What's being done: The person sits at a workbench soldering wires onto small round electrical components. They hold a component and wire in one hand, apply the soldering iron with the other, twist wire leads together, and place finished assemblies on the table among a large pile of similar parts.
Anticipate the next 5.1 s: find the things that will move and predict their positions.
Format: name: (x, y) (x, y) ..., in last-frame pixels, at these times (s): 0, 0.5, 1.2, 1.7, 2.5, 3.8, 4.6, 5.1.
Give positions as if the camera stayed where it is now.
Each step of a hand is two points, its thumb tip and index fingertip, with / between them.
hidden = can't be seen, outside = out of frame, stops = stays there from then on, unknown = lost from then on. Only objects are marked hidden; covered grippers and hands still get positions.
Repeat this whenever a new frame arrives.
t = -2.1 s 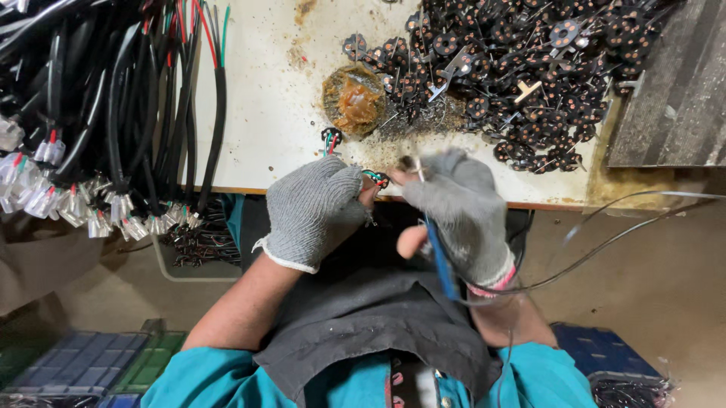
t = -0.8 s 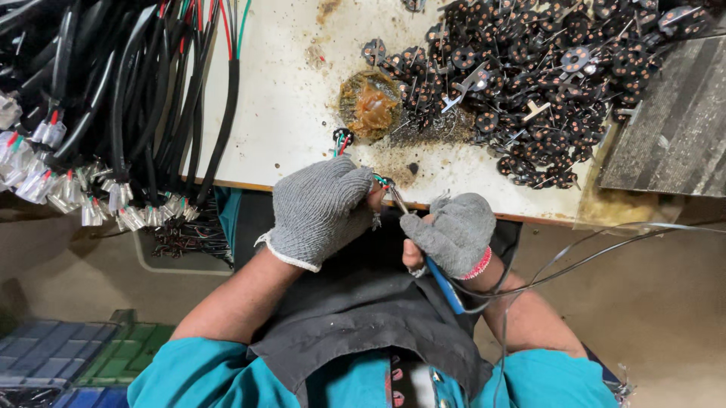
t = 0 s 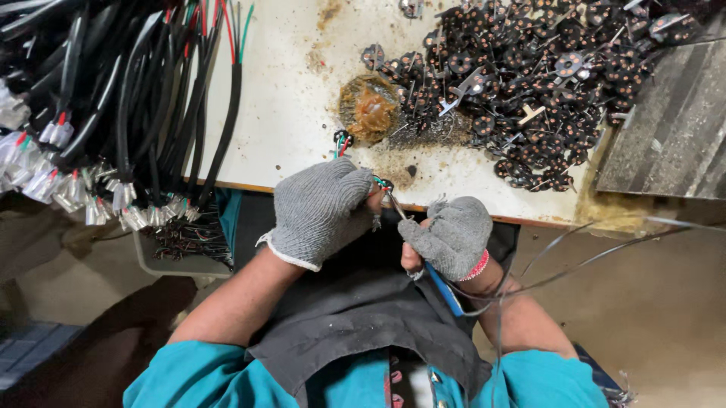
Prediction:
blue-handled soldering iron: (424, 255) (444, 245) (498, 205) (496, 210) (418, 215) (447, 225) (439, 208) (436, 203)
black cables with round components attached: (338, 184) (339, 183) (343, 184) (342, 185) (340, 183) (377, 229) hidden hidden
small round black component: hidden hidden hidden (457, 187) (412, 175) (408, 182) stops
left hand: (379, 192)/(361, 196) (379, 191)/(362, 193) (384, 187)/(366, 192) (383, 187)/(367, 192) (380, 187)/(363, 191) (382, 234)/(410, 206) (489, 94)/(498, 83) (246, 155)/(222, 122)
right hand: (400, 240)/(407, 248) (418, 231)/(428, 221) (475, 167)/(483, 164) (467, 181)/(473, 176) (408, 199)/(396, 197) (402, 231)/(410, 208) (420, 186)/(417, 166) (404, 185)/(410, 173)

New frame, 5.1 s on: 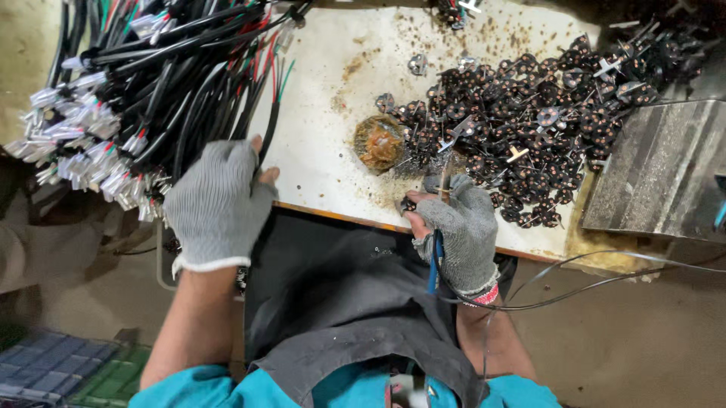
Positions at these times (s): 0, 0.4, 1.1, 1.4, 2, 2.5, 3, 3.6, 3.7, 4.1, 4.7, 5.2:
blue-handled soldering iron: (439, 232) (449, 242) (464, 275) (476, 277) (456, 271) (473, 229) (446, 236) (466, 250) (448, 256) (447, 269) (445, 276) (444, 276)
black cable with red and green leads: (267, 142) (298, 206) (359, 259) (357, 258) (358, 257) (308, 187) (323, 180) (358, 214) (358, 214) (362, 218) stops
left hand: (276, 178)/(261, 150) (299, 203)/(296, 196) (395, 270)/(394, 244) (388, 262)/(378, 257) (389, 269)/(381, 257) (351, 182)/(339, 186) (358, 176)/(347, 175) (382, 213)/(376, 212) (383, 214)/(374, 212) (381, 225)/(379, 218) (382, 229)/(374, 219) (384, 223)/(378, 217)
right hand: (410, 214)/(417, 203) (407, 227)/(426, 210) (404, 262)/(410, 262) (407, 270)/(419, 253) (401, 263)/(411, 260) (434, 204)/(445, 203) (423, 217)/(422, 200) (431, 261)/(440, 221) (422, 264)/(434, 225) (419, 259)/(427, 236) (425, 261)/(423, 249) (423, 261)/(419, 245)

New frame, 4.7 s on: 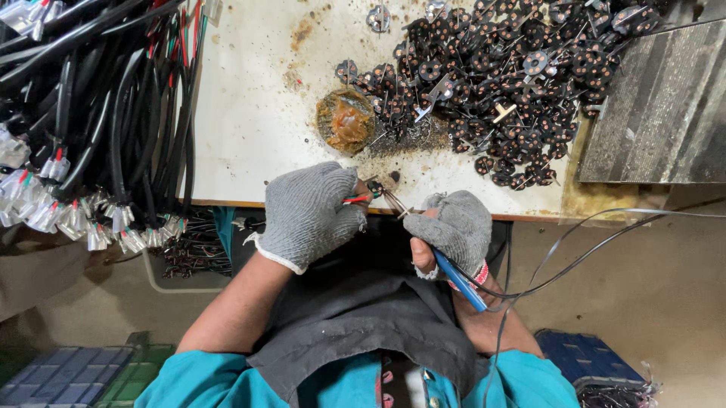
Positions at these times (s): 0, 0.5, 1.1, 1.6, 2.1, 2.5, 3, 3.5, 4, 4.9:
blue-handled soldering iron: (434, 249) (434, 249) (423, 251) (435, 249) (424, 256) (423, 256) (435, 208) (434, 199) (442, 201) (474, 191)
black cable with red and green leads: (339, 203) (343, 201) (346, 202) (346, 200) (348, 202) (349, 202) (348, 195) (349, 198) (348, 199) (283, 157)
small round black component: (374, 189) (374, 189) (374, 189) (374, 189) (374, 189) (374, 189) (371, 191) hidden hidden (269, 107)
left hand: (362, 207)/(353, 198) (363, 201)/(357, 195) (366, 204)/(359, 194) (367, 204)/(360, 193) (367, 205)/(360, 194) (365, 206)/(359, 193) (367, 202)/(362, 188) (366, 204)/(359, 188) (372, 213)/(367, 185) (327, 151)/(311, 155)
right hand: (412, 236)/(409, 224) (410, 236)/(404, 219) (406, 236)/(397, 230) (415, 235)/(410, 219) (408, 233)/(402, 231) (405, 237)/(397, 234) (410, 201)/(420, 181) (385, 201)/(400, 181) (381, 195)/(394, 196) (418, 173)/(474, 170)

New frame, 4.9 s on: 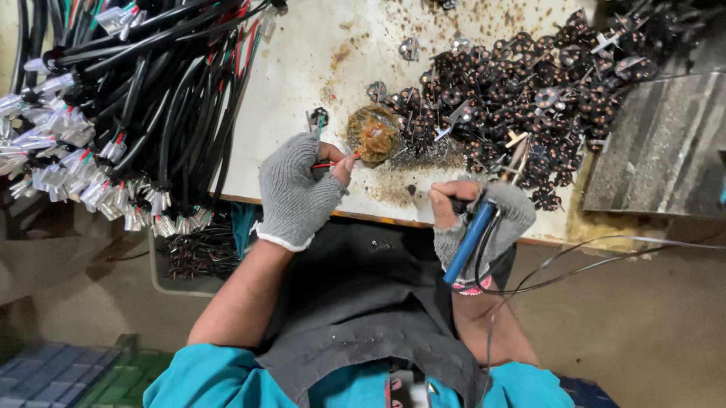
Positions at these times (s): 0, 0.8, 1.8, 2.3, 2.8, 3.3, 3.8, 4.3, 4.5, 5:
blue-handled soldering iron: (485, 212) (448, 234) (426, 221) (424, 223) (446, 261) (423, 281) (435, 272) (425, 282) (430, 274) (435, 279)
black cable with red and green leads: (311, 167) (346, 235) (355, 213) (358, 210) (360, 211) (364, 215) stops
small round black component: (319, 117) (385, 208) (382, 205) stops
left hand: (351, 165)/(337, 167) (366, 258)/(362, 255) (372, 221)/(364, 210) (378, 212)/(367, 205) (379, 208)/(366, 207) (377, 223)/(372, 209) (381, 210)/(369, 208) stops
right hand: (434, 192)/(487, 192) (394, 230)/(408, 206) (389, 218)/(400, 198) (390, 215)/(397, 199) (417, 244)/(421, 234) (413, 268)/(406, 251) (412, 260)/(410, 244) (410, 260)/(413, 256) (414, 256)/(413, 249) (416, 261)/(415, 254)

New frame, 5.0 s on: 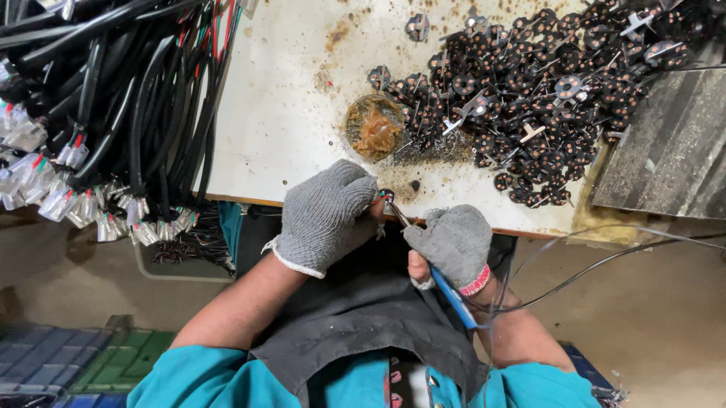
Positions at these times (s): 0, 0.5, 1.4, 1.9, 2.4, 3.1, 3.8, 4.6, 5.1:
blue-handled soldering iron: (432, 266) (426, 261) (511, 184) (439, 223) (425, 200) (438, 204) (446, 217) (424, 224) (422, 222)
black cable with red and green leads: (363, 204) (361, 203) (361, 197) (361, 197) (360, 196) (364, 196) (363, 196) (365, 196) (318, 214)
small round black component: hidden hidden hidden (410, 203) (415, 191) (423, 173) (421, 182) (418, 188) (418, 188)
left hand: (379, 205)/(369, 200) (380, 201)/(367, 200) (382, 193)/(367, 195) (381, 197)/(368, 192) (379, 193)/(367, 188) (381, 195)/(371, 190) (381, 192)/(371, 186) (379, 189)/(370, 188) (309, 229)/(308, 210)
right hand: (413, 248)/(412, 241) (414, 239)/(409, 234) (486, 153)/(521, 143) (413, 207)/(423, 196) (408, 184)/(411, 170) (420, 189)/(421, 178) (420, 193)/(424, 192) (402, 199)/(395, 182) (405, 205)/(398, 183)

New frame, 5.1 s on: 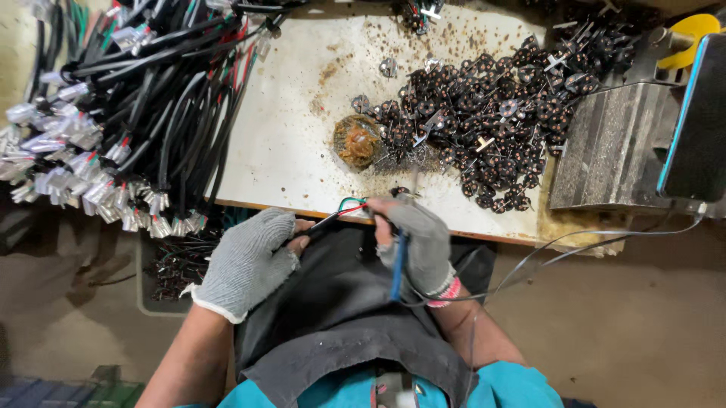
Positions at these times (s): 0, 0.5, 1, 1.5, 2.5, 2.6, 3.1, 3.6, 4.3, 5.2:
blue-handled soldering iron: (404, 235) (416, 214) (416, 220) (419, 222) (449, 256) (450, 259) (438, 273) (449, 267) (445, 272) (444, 238)
small bunch of black cables with colored leads: hidden hidden hidden (221, 140) (345, 252) (348, 257) (361, 255) (356, 251) (352, 250) (305, 213)
left hand: (304, 242)/(303, 224) (394, 18)/outside (337, 238)/(327, 245) (237, 157)/(208, 142) (331, 273)/(332, 255) (331, 280)/(335, 255) (380, 269)/(381, 240) (373, 259)/(369, 251) (376, 262)/(371, 249) (336, 203)/(325, 203)
right hand: (388, 220)/(381, 200) (409, 200)/(406, 189) (398, 207)/(402, 204) (394, 207)/(401, 197) (392, 260)/(411, 237) (388, 255)/(400, 239) (390, 256)/(387, 251) (388, 252)/(396, 251) (387, 256)/(394, 255) (398, 215)/(413, 214)

